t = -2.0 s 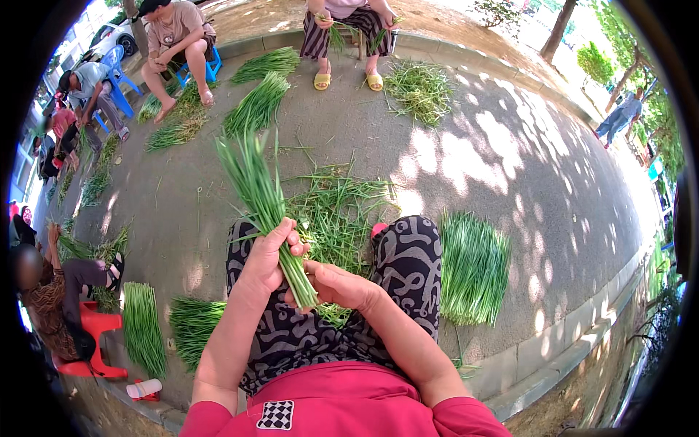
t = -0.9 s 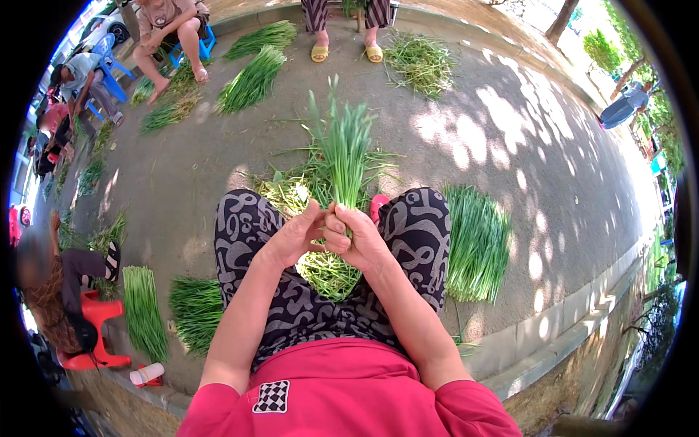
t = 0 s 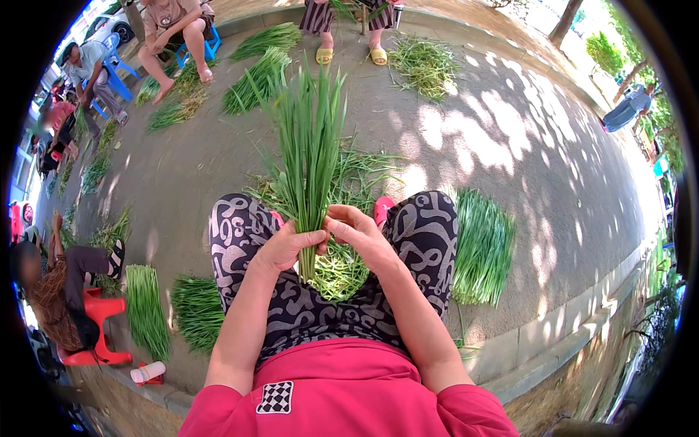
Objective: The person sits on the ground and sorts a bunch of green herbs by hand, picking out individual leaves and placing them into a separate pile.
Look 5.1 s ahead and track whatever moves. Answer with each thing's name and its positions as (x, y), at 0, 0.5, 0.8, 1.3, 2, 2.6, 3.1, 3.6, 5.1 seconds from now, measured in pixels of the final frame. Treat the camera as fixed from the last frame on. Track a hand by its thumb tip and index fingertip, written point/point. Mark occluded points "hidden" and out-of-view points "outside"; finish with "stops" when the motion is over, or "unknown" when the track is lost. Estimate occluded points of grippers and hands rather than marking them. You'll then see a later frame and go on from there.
bunch of green chives: (309, 175) (319, 180) (318, 178) (316, 180) (333, 177) (329, 178) (333, 181) stops
right hand: (333, 222)/(330, 211) (341, 217)/(336, 215) (343, 216)/(336, 214) (381, 201)/(385, 196) (353, 196)/(351, 190) (351, 196)/(350, 196) (357, 190)/(355, 194) (356, 194)/(355, 196) (355, 194)/(361, 199)

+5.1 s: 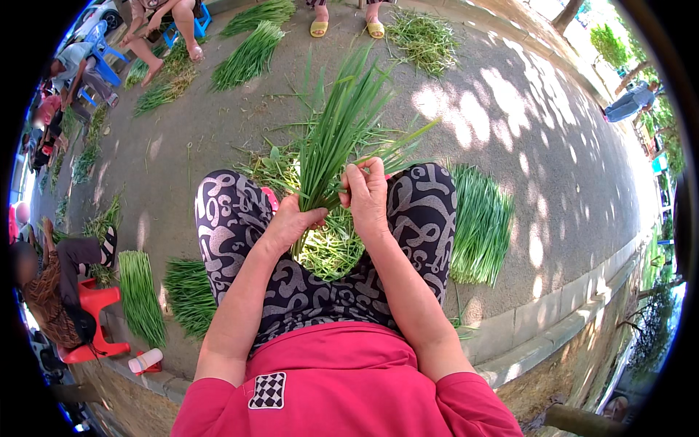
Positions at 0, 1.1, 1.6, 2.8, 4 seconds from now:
bunch of green chives: (327, 156) (338, 169) (338, 170) (339, 170) (342, 152)
right hand: (350, 167)/(356, 172) (336, 162)/(344, 146) (340, 160)/(349, 151) (355, 152)/(361, 157) (408, 110)/(403, 102)

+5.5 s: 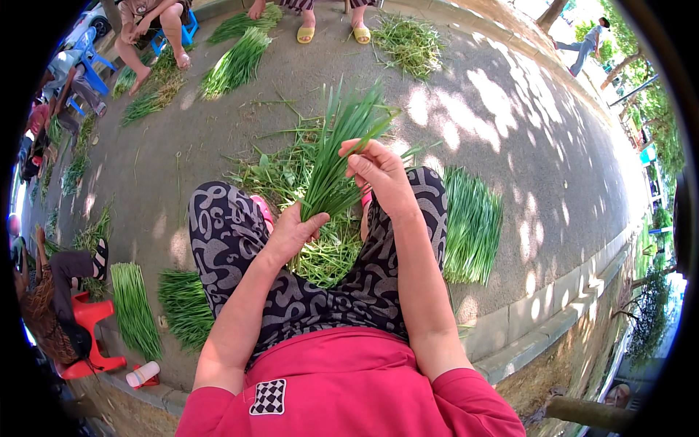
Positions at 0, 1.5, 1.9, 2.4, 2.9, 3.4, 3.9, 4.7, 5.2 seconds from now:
bunch of green chives: (331, 169) (324, 165) (280, 158) (277, 156) (274, 159) (301, 165) (266, 170) (307, 164) (307, 168)
left hand: (329, 215)/(321, 213) (323, 210)/(317, 211) (295, 187)/(296, 191) (292, 182)/(294, 186) (290, 180)/(300, 190) (278, 170)/(316, 179) (276, 177)/(292, 168) (322, 202)/(319, 196) (321, 203)/(317, 198)
right hand: (354, 156)/(346, 145) (379, 143)/(372, 136) (385, 159)/(385, 150) (309, 225)/(310, 209) (293, 227)/(295, 216) (313, 205)/(292, 208) (291, 239)/(284, 248) (313, 191)/(316, 189) (308, 198)/(314, 197)

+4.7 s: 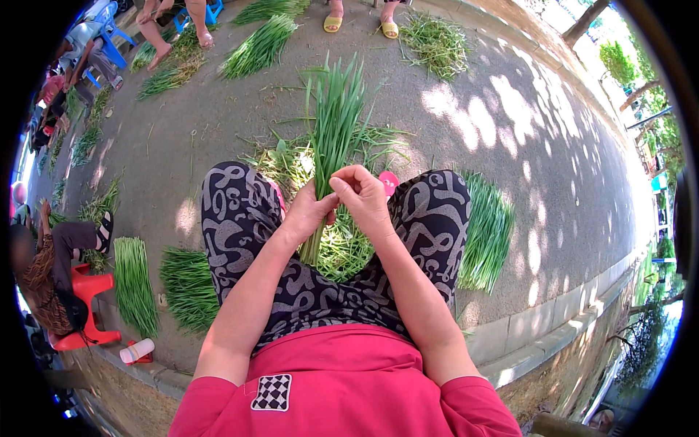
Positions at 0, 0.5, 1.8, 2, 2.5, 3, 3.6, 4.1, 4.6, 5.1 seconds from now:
bunch of green chives: (330, 153) (329, 157) (323, 155) (318, 150) (288, 141) (296, 148) (315, 149) (332, 151) (324, 153) (331, 147)
left hand: (341, 193)/(339, 186) (340, 194)/(336, 188) (334, 188)/(331, 183) (331, 185)/(328, 178) (313, 166)/(310, 161) (313, 164)/(313, 160) (334, 185)/(329, 174) (346, 194)/(339, 177) (341, 188)/(335, 177) (339, 191)/(338, 176)
right hand: (334, 180)/(337, 179) (328, 187)/(334, 187) (363, 165)/(363, 167) (363, 171)/(360, 170) (311, 219)/(311, 213) (308, 222)/(303, 220) (344, 176)/(345, 175) (340, 167)/(346, 165) (340, 171)/(344, 170) (352, 167)/(352, 171)

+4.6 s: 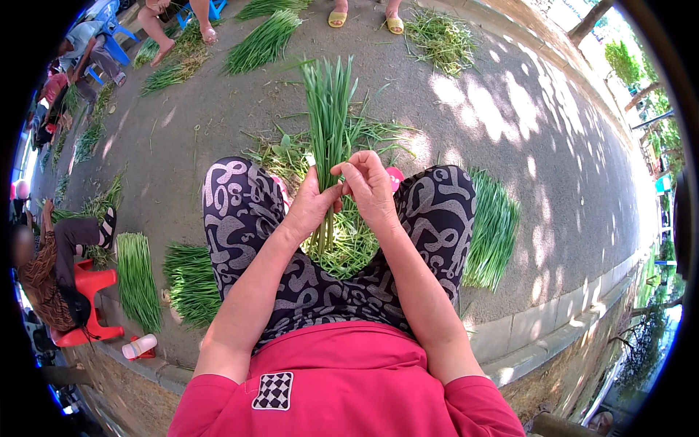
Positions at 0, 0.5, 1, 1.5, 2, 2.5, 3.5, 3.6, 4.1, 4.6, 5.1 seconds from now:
bunch of green chives: (330, 147) (337, 142) (335, 141) (340, 135) (363, 133) (353, 131) (295, 136) (293, 136) (288, 132) (277, 137) (296, 139)
left hand: (346, 184)/(341, 172) (345, 187)/(343, 171) (345, 185)/(342, 172) (345, 189)/(341, 177) (349, 199)/(343, 178) (350, 196)/(346, 177) (322, 165)/(319, 161) (319, 163)/(315, 159) (319, 151)/(315, 148) (308, 167)/(310, 157) (319, 176)/(323, 158)
right hand: (346, 166)/(350, 165) (357, 163)/(358, 166) (375, 163)/(373, 162) (387, 148)/(385, 146) (386, 69)/(403, 57) (420, 74)/(410, 70) (396, 146)/(410, 132) (389, 149)/(401, 136) (333, 203)/(324, 206) (315, 217)/(311, 217) (315, 219)/(315, 229)

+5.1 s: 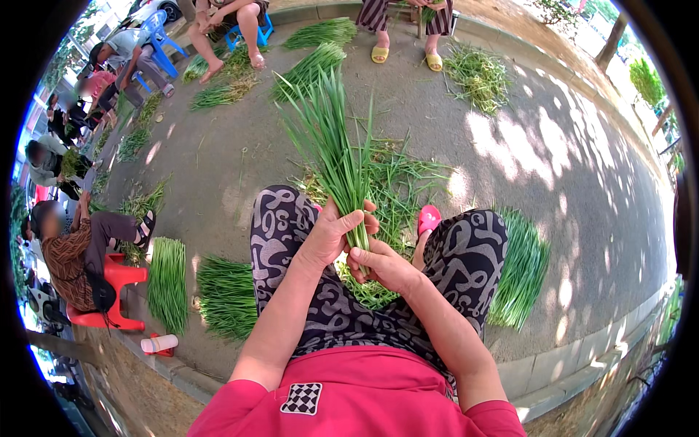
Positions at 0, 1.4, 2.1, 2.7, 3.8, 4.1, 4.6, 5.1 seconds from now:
bunch of green chives: (342, 175) (394, 197) (401, 204) (400, 205) (398, 201) (399, 198) (359, 185) (344, 184)
left hand: (361, 211)/(365, 194) (395, 248)/(401, 231) (396, 252)/(401, 232) (392, 260)/(401, 235) (383, 261)/(395, 238) (384, 258)/(396, 235) (371, 219)/(378, 200) (365, 206)/(366, 192)
right hand: (355, 249)/(353, 258) (417, 187)/(416, 188) (444, 180)/(441, 182) (461, 175)/(456, 179) (466, 125)/(466, 117) (482, 116)/(479, 111) (461, 174)/(463, 168) (353, 246)/(357, 235)

